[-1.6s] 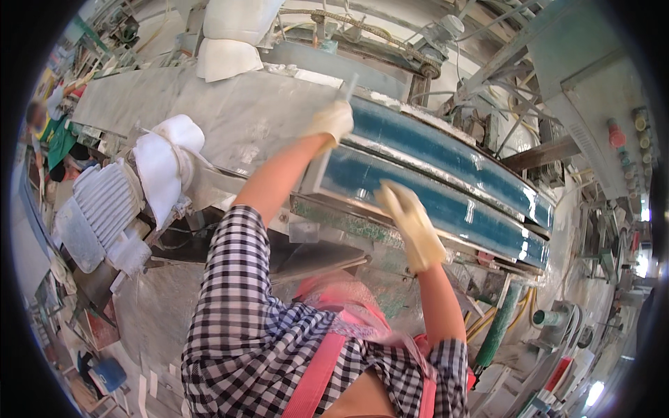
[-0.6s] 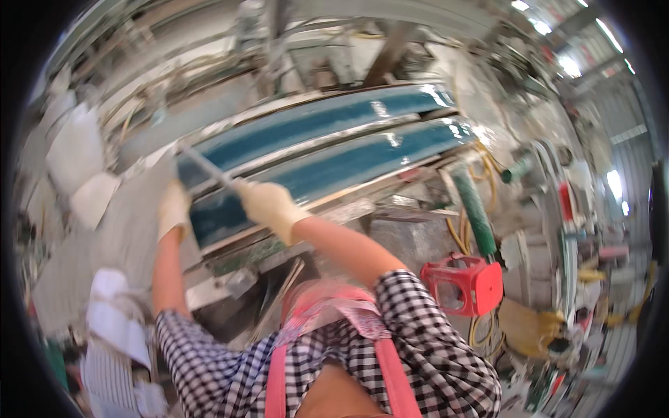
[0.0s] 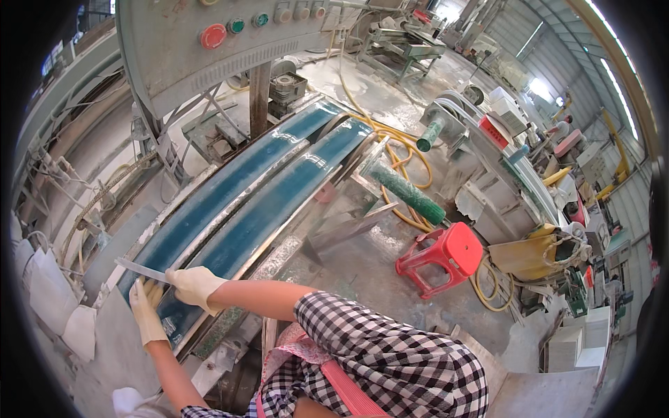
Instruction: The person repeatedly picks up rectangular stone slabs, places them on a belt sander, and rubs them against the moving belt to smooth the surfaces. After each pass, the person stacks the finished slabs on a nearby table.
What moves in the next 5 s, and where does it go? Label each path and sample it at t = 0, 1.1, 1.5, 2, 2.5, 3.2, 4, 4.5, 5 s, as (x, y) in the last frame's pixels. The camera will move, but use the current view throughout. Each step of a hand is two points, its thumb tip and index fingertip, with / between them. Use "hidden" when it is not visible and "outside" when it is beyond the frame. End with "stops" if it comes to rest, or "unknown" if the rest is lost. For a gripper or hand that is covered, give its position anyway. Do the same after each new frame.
grey rectangular stone slab / slab bundle: (158, 275) (163, 276) (165, 275) (161, 275) (162, 274) (166, 273) (176, 265) stops
grey rectangular stone slab: hidden hidden hidden (126, 344) (140, 324) hidden hidden hidden hidden
left hand: (139, 284)/(139, 279) (133, 311)/(136, 307) (138, 312)/(126, 308) (133, 339)/(117, 346) (124, 327)/(127, 324) (170, 325)/(153, 321) (170, 323)/(157, 318) stops
right hand: (181, 300)/(178, 284) (174, 295)/(176, 275) (188, 290)/(182, 272) (191, 288)/(180, 259) (191, 288)/(182, 261) (193, 285)/(187, 255) (196, 271)/(187, 243) (198, 268)/(190, 240) (199, 268)/(191, 239)

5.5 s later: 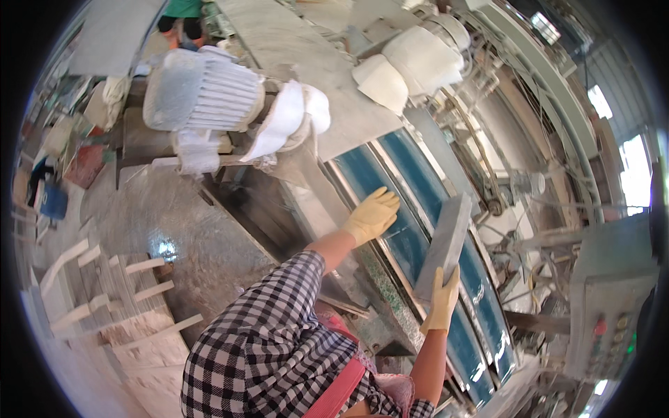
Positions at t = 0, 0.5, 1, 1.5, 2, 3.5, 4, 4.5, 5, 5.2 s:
grey rectangular stone slab / slab bundle: (444, 249) (445, 244) (447, 241) (449, 235) (447, 238) (452, 242) (454, 243) (458, 248) (451, 244) (439, 253)
grey rectangular stone slab: hidden hidden hidden hidden hidden hidden (393, 170) (433, 230) hidden hidden
left hand: (393, 214)/(397, 204) (390, 211)/(393, 198) (386, 209)/(391, 199) (386, 211)/(392, 202) (384, 154)/(376, 135) (377, 129)/(373, 130) (410, 155)/(408, 158) (444, 221)/(443, 222) (457, 215)/(471, 223) (430, 223)/(446, 217)
right hand: (438, 268)/(457, 263) (433, 268)/(453, 264) (431, 268)/(443, 268) (435, 255)/(448, 258) (435, 256)/(445, 254) (438, 258)/(447, 254) (442, 253)/(450, 254) (442, 247)/(454, 257) (437, 260)/(456, 257) (430, 273)/(446, 262)

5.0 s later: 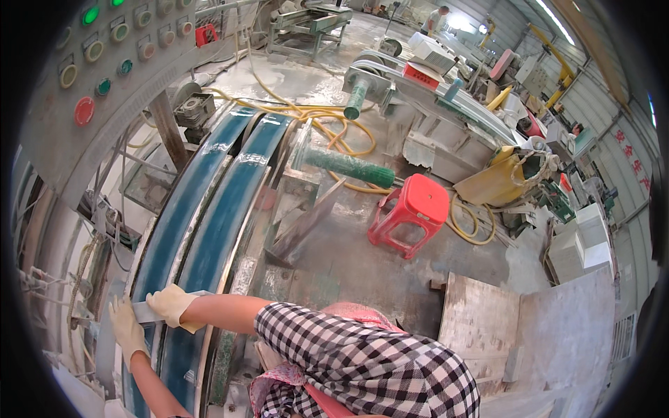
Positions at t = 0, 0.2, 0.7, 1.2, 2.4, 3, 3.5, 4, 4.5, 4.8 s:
grey rectangular stone slab / slab bundle: (153, 310) (167, 321) (179, 331) (183, 316) (192, 318) (452, 360) (471, 401) (500, 404) outside outside
left hand: (131, 319)/(126, 299) (156, 343)/(141, 335) (171, 377)/(156, 370) (184, 375)/(163, 367) (190, 363)/(174, 349) (431, 352)/(428, 335) (476, 372)/(474, 368) (505, 373)/(508, 373) (514, 393)/(520, 388) (521, 395)/(525, 392)
right hand: (173, 320)/(157, 300) (185, 322)/(167, 311) (198, 313)/(165, 299) (203, 291)/(185, 259) (218, 297)/(209, 277) (471, 375)/(472, 370) outside outside outside outside

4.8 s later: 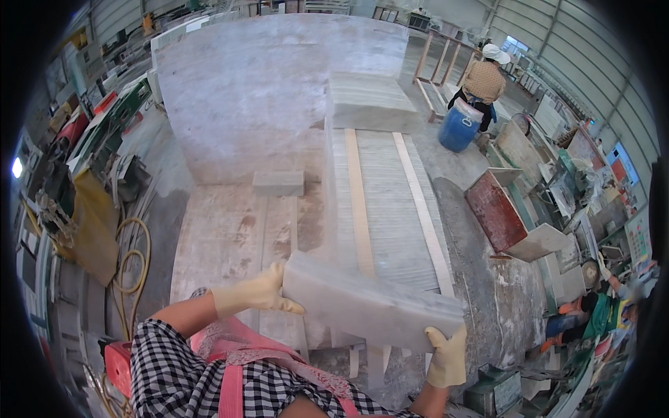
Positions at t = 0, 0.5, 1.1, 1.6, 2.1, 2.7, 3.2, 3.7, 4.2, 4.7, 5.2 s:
grey rectangular stone slab / slab bundle: (371, 305) (383, 235) (370, 107) (365, 117) (367, 117) (369, 120) (376, 130) (371, 115) (370, 114) (369, 123) (369, 123)
left hand: (304, 312)/(305, 272) (325, 251)/(336, 235) (344, 145)/(341, 132) (345, 147)/(332, 119) (353, 145)/(333, 122) (355, 141)/(335, 129) (282, 121)/(289, 126) (331, 115)/(332, 115) (330, 120)/(336, 127) (268, 204)/(265, 200) (194, 334)/(191, 337)
right hand: (428, 328)/(442, 306) (440, 283)/(457, 268) (426, 149)/(429, 135) (424, 150)/(427, 142) (424, 140)/(427, 140) (429, 135)/(429, 142) (436, 140)/(428, 151) (434, 142)/(428, 150) (425, 140)/(431, 144) (408, 197)/(415, 179) (347, 284)/(346, 262)

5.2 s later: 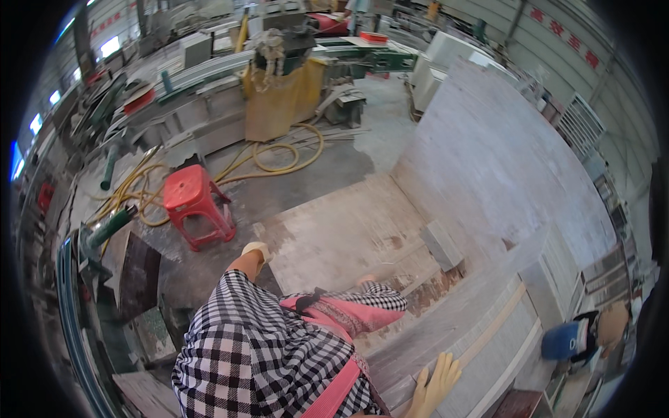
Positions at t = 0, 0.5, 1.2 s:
left hand: (268, 257)/(262, 255) (265, 252)/(266, 245) (173, 217)/(174, 218)
right hand: (426, 368)/(443, 355) (401, 375)/(422, 364) (260, 276)/(265, 281)

